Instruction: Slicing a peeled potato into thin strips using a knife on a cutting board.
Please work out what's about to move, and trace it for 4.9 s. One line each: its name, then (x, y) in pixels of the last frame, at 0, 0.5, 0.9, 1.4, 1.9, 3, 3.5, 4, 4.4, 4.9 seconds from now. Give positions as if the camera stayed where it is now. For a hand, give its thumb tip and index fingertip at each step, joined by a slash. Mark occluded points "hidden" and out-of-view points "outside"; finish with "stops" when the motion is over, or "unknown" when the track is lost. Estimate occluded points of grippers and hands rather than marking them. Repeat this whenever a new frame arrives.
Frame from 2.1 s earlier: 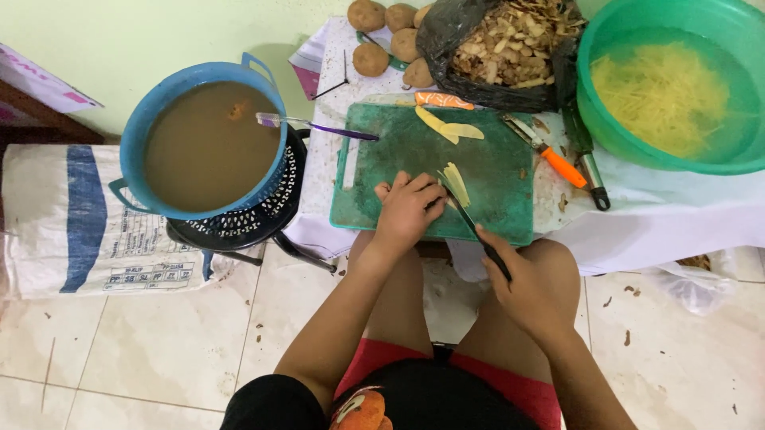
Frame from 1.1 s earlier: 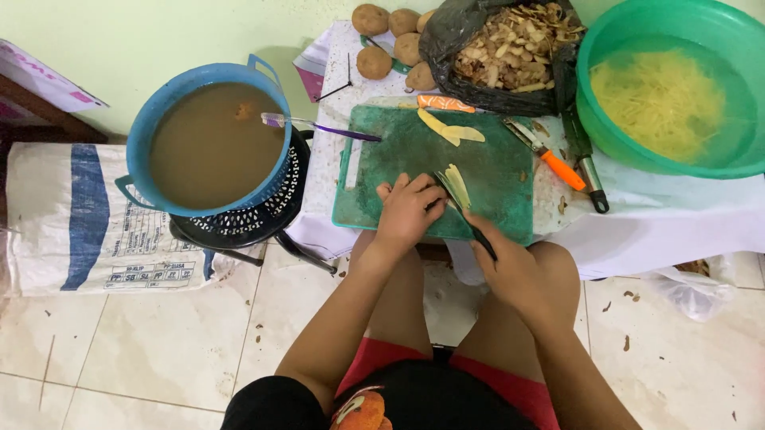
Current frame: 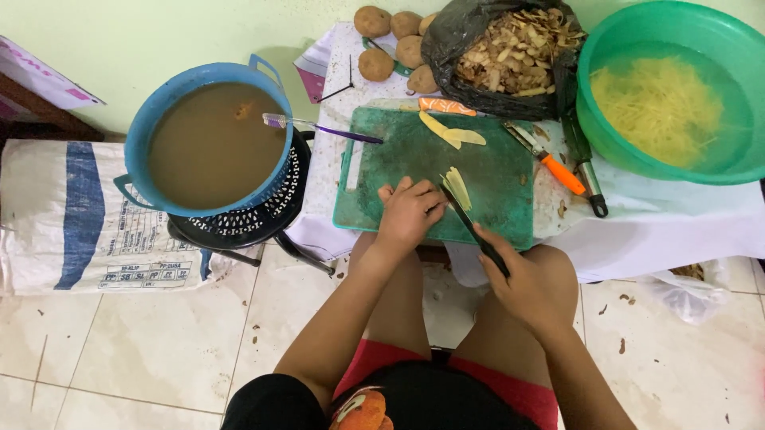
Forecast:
black-handled kitchen knife: (475, 229) (479, 232) (464, 218) (481, 235) (475, 228) (477, 246) (536, 209) (680, 139) (737, 151) (689, 136)
peeled potato slice, cut into strips: (455, 190) (456, 188) (457, 188) (457, 188) (459, 189) (459, 194) (516, 154) (635, 112) hidden hidden
right hand: (487, 261)/(479, 229) (494, 263)/(485, 228) (476, 245)/(466, 212) (494, 262)/(482, 230) (488, 255)/(478, 226) (481, 258)/(483, 230) (545, 223)/(551, 198) (678, 136)/(670, 143) (727, 150)/(734, 146) (690, 149)/(686, 129)

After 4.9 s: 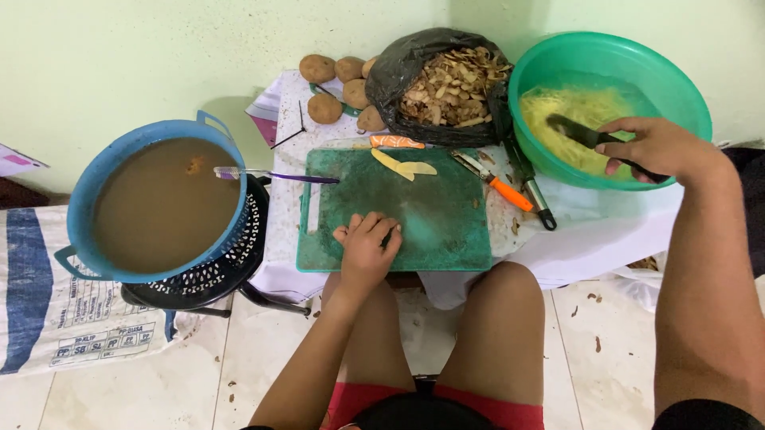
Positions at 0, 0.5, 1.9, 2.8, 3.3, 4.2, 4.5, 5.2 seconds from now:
black-handled kitchen knife: (604, 143) (605, 145) (630, 135) (484, 222) (453, 242) (426, 247) (415, 235) (430, 245)
peeled potato slice: (420, 168) (420, 168) (420, 168) (411, 169) (416, 225) (403, 229) stops
left hand: (397, 230)/(396, 225) (397, 230)/(396, 225) (397, 225)/(396, 217) (406, 169)/(405, 162) (403, 224)/(405, 228) (403, 231)/(402, 227) stops
right hand: (606, 155)/(601, 137) (608, 151)/(604, 145) (637, 148)/(642, 139) (494, 244)/(495, 228) (462, 264)/(461, 240) (438, 275)/(430, 242) (430, 263)/(419, 230) (447, 270)/(439, 241)

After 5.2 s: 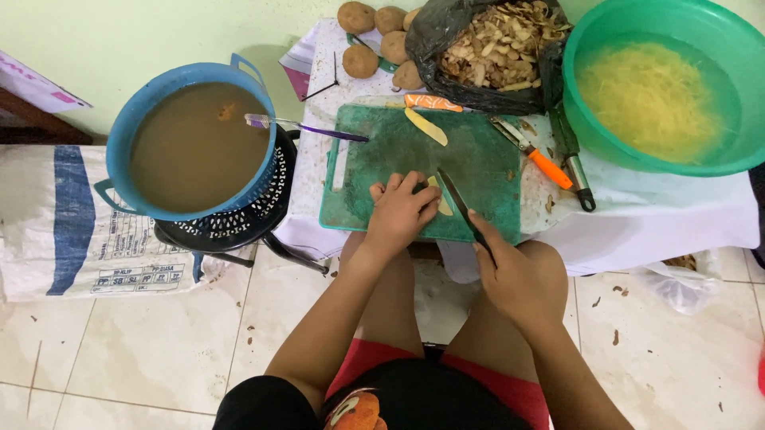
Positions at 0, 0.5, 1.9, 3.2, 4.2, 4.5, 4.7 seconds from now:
black-handled kitchen knife: (467, 219) (451, 204) (474, 240) (461, 216) (476, 250) (463, 215) (463, 225)
right hand: (484, 246)/(478, 215) (463, 229)/(455, 195) (487, 273)/(478, 242) (474, 242)/(462, 210) (488, 287)/(484, 252) (475, 241)/(465, 215) (478, 249)/(475, 220)

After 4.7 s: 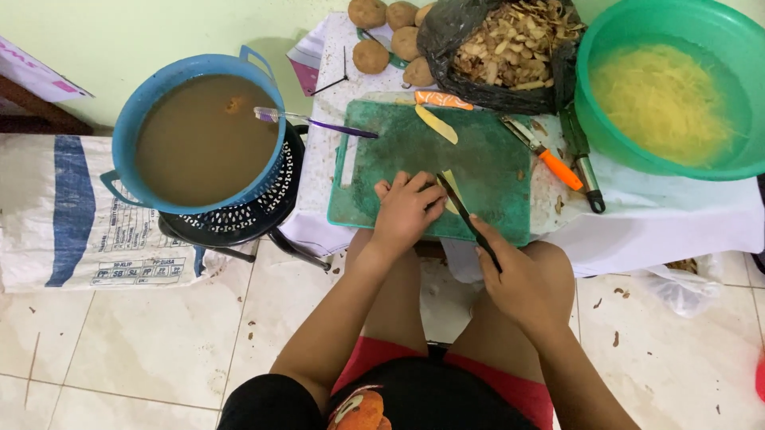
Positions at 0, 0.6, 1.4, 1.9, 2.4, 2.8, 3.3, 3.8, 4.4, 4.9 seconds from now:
black-handled kitchen knife: (471, 223) (474, 236) (462, 212) (483, 249) (471, 228) (468, 226) (472, 218) (452, 204) (469, 222) (459, 209)
right hand: (486, 248)/(483, 219) (490, 262)/(483, 227) (473, 244)/(467, 215) (493, 287)/(489, 250) (483, 259)/(475, 226) (483, 256)/(479, 226) (486, 247)/(484, 214) (464, 231)/(456, 199) (486, 252)/(481, 216) (473, 237)/(464, 203)

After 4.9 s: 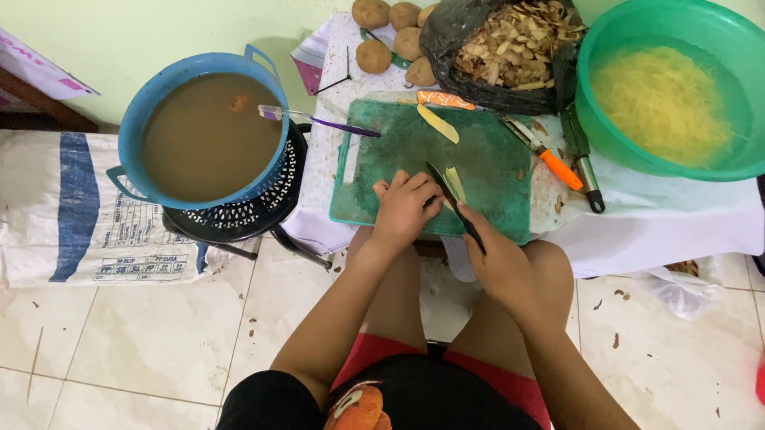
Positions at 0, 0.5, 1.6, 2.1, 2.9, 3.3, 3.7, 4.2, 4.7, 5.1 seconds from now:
black-handled kitchen knife: (457, 208) (471, 218) (467, 225) (455, 212) (463, 221) (479, 239) (472, 234) (482, 240) (541, 211) (677, 116)
peeled potato slice: (453, 189) (452, 190) (451, 190) (451, 188) (452, 189) (451, 188) (455, 187) (453, 193) (518, 152) hidden
left hand: (446, 197)/(436, 199) (448, 199)/(440, 199) (444, 200)/(438, 201) (441, 200)/(437, 200) (444, 202)/(438, 201) (443, 196)/(433, 203) (433, 189)/(438, 184) (444, 206)/(448, 199) (433, 191)/(439, 184) (434, 197)/(436, 187)
right hand: (470, 236)/(461, 202) (485, 246)/(485, 212) (481, 253)/(479, 223) (467, 239)/(459, 206) (479, 248)/(475, 218) (493, 269)/(483, 238) (486, 260)/(482, 228) (485, 262)/(487, 232) (553, 224)/(559, 197) (675, 122)/(683, 105)

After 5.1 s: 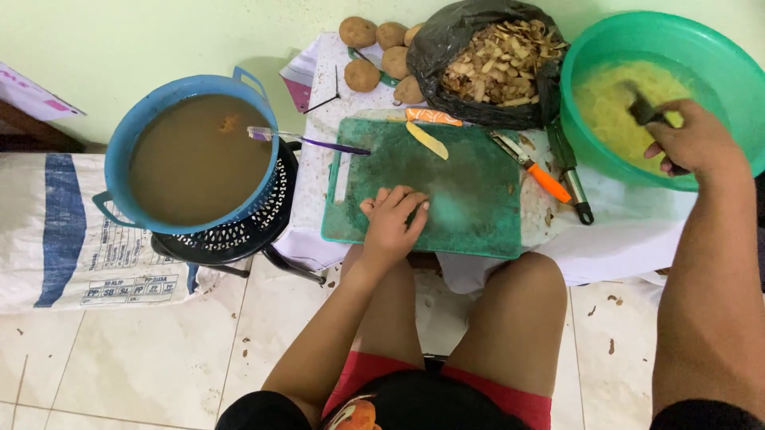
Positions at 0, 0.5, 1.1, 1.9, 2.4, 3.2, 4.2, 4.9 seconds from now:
black-handled kitchen knife: (656, 123) (672, 134) (741, 95) (603, 160) (505, 210) (462, 233) (470, 241) (480, 259)
long peeled potato slice: (428, 140) (428, 140) (428, 140) (430, 140) (458, 197) (443, 216) stops
left hand: (425, 208)/(426, 198) (424, 207)/(427, 198) (423, 204)/(425, 197) (416, 143)/(418, 128) (444, 189)/(440, 193) (441, 208)/(433, 217) (445, 216)/(439, 216) (441, 215)/(437, 216)
right hand: (654, 129)/(661, 113) (667, 152)/(672, 129) (737, 128)/(747, 98) (605, 190)/(613, 163) (512, 233)/(516, 213) (477, 259)/(475, 229) (488, 271)/(474, 238) (491, 287)/(481, 257)

